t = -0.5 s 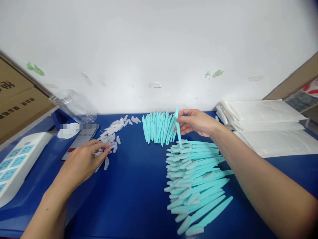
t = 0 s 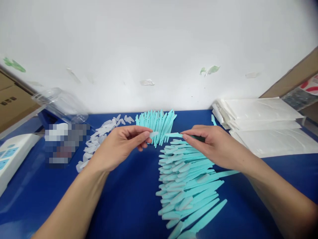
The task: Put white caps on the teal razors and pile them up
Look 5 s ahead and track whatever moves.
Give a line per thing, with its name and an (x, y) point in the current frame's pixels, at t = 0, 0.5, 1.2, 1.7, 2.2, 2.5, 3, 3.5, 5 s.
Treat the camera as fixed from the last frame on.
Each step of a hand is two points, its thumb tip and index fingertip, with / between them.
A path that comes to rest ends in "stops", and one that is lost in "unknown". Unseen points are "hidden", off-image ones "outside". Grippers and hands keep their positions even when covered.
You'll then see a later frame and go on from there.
teal razor: (185, 136) (181, 144) (187, 155) hidden hidden hidden hidden hidden hidden
teal razor: hidden hidden hidden (170, 127) (169, 127) (171, 120) (188, 143) (188, 145) hidden
translucent white cap: (154, 134) (164, 144) (172, 158) hidden hidden hidden hidden hidden hidden
translucent white cap: hidden hidden hidden hidden hidden (97, 154) (151, 137) (164, 142) hidden
left hand: (151, 134)/(151, 135) (163, 144)/(163, 147) (149, 134)/(147, 136) (139, 128)/(137, 134) unknown
right hand: (182, 136)/(182, 144) (181, 145)/(181, 152) (189, 156)/(188, 163) (183, 137)/(193, 149) (167, 127)/(171, 127) (171, 117)/(172, 118) (184, 144)/(191, 154) (187, 153)/(197, 161) (171, 127)/(182, 135)

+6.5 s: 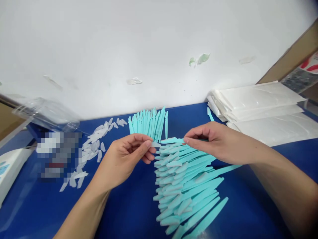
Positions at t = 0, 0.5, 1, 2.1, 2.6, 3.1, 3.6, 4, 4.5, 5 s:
teal razor: (183, 141) (182, 147) (183, 142) (184, 154) hidden hidden hidden hidden hidden hidden
teal razor: (166, 124) (166, 124) (166, 124) (166, 124) (167, 125) (174, 114) (178, 143) (175, 144) (174, 150) (176, 148)
translucent white cap: (156, 145) (164, 149) (158, 143) hidden hidden hidden hidden hidden hidden hidden
translucent white cap: hidden hidden hidden hidden hidden (78, 178) (141, 143) (154, 146) (160, 148) (160, 150)
left hand: (153, 140)/(153, 142) (162, 146)/(162, 148) (151, 149)/(157, 145) (157, 148)/(155, 156) (113, 124)/(115, 130) (86, 178)/(84, 172) (141, 143)/(143, 142) (154, 144)/(156, 149) (162, 145)/(164, 149) (153, 149)/(157, 150)
right hand: (183, 146)/(190, 152) (179, 150)/(186, 159) (181, 148)/(189, 156) (186, 156)/(184, 158) (166, 126)/(171, 128) (171, 115)/(174, 117) (181, 147)/(186, 148) (177, 145)/(184, 153) (173, 149)/(180, 161) (186, 151)/(190, 157)

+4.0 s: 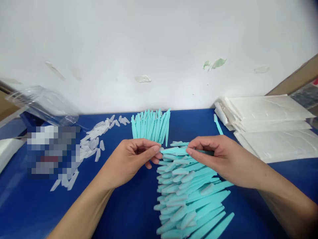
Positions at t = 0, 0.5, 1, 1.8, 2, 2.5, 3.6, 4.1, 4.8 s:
teal razor: (184, 151) (185, 158) (187, 156) hidden hidden hidden hidden hidden hidden
teal razor: (167, 129) (167, 129) (167, 129) (167, 129) (167, 129) (172, 115) (183, 145) (184, 146) (185, 148)
translucent white cap: (160, 150) (167, 154) (166, 156) hidden hidden hidden hidden hidden hidden
translucent white cap: hidden hidden hidden hidden (72, 182) (87, 172) (153, 144) (155, 148) (162, 153)
left hand: (161, 148)/(161, 153) (169, 151)/(170, 154) (160, 154)/(162, 155) (79, 177)/(79, 173) (73, 189)/(76, 180) (83, 176)/(85, 175) (150, 144)/(145, 146) (151, 147)/(146, 148) (160, 153)/(155, 155)
right hand: (185, 151)/(191, 160) (181, 156)/(187, 169) (195, 159)/(197, 166) (162, 126)/(170, 132) (161, 127)/(164, 125) (165, 119)/(167, 121) (193, 143)/(193, 153) (194, 145)/(193, 153) (190, 146)/(189, 154)

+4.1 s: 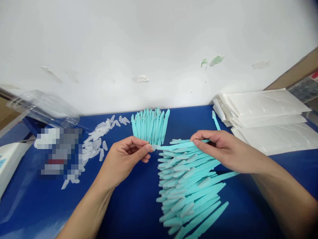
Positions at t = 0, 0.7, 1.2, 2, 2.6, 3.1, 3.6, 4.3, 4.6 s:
teal razor: (183, 145) (184, 147) (187, 143) (196, 157) hidden hidden hidden hidden hidden
teal razor: hidden hidden hidden (166, 127) (166, 127) (170, 123) (192, 127) (187, 146) (184, 147)
translucent white cap: (155, 147) (163, 152) (151, 147) (175, 159) hidden hidden hidden hidden hidden
translucent white cap: hidden hidden hidden hidden hidden (63, 186) (72, 177) (153, 141) (154, 144)
left hand: (152, 146)/(147, 147) (160, 152)/(155, 154) (147, 144)/(147, 150) (172, 160)/(174, 166) (121, 138)/(122, 144) (80, 178)/(84, 170) (72, 179)/(77, 173) (152, 138)/(146, 138) (150, 141)/(147, 142)
right hand: (192, 143)/(191, 150) (188, 145)/(188, 151) (197, 140)/(197, 147) (196, 155)/(201, 161) (166, 126)/(181, 134) (166, 122)/(171, 125) (184, 131)/(192, 134) (185, 147)/(188, 154) (184, 150)/(187, 157)

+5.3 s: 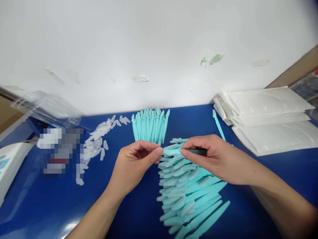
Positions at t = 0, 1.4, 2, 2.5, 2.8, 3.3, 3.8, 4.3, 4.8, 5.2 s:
teal razor: hidden (165, 127) (168, 125) (178, 113) (185, 135) (179, 140) (177, 139) (180, 145) (193, 153) hidden
translucent white cap: hidden hidden (80, 175) (108, 162) (129, 152) (151, 137) (156, 141) (163, 147) (177, 157) hidden
left hand: (163, 150)/(160, 151) (78, 179)/(76, 174) (83, 178)/(80, 175) unknown
right hand: (181, 154)/(186, 161) (172, 128)/(185, 135) (165, 126)/(171, 128) (176, 116)/(179, 118) (185, 135)/(188, 138) (185, 140)/(187, 149) (185, 143)/(186, 150) (182, 147)/(185, 156) (193, 154)/(198, 160) (184, 135)/(189, 141)

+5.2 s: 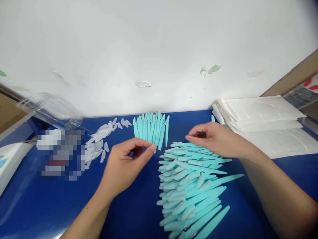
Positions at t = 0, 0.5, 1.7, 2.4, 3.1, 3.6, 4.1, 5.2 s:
teal razor: (167, 131) (171, 126) (181, 144) (181, 145) (186, 153) hidden hidden hidden
teal razor: hidden hidden hidden hidden hidden (162, 134) (162, 134) (182, 152)
translucent white cap: hidden (95, 161) (154, 140) (162, 146) (170, 154) hidden hidden hidden
left hand: (152, 146)/(150, 150) (98, 161)/(96, 161) (153, 139)/(145, 143) (156, 151)/(160, 148) (168, 153)/(168, 157) (156, 147)/(155, 150) (112, 136)/(105, 142) (153, 148)/(152, 149)
right hand: (184, 139)/(189, 145) (169, 127)/(174, 129) (188, 151)/(190, 153) (187, 151)/(189, 154) (188, 155)/(193, 162) (195, 156)/(196, 159) (158, 128)/(169, 134) (181, 157)/(198, 163)

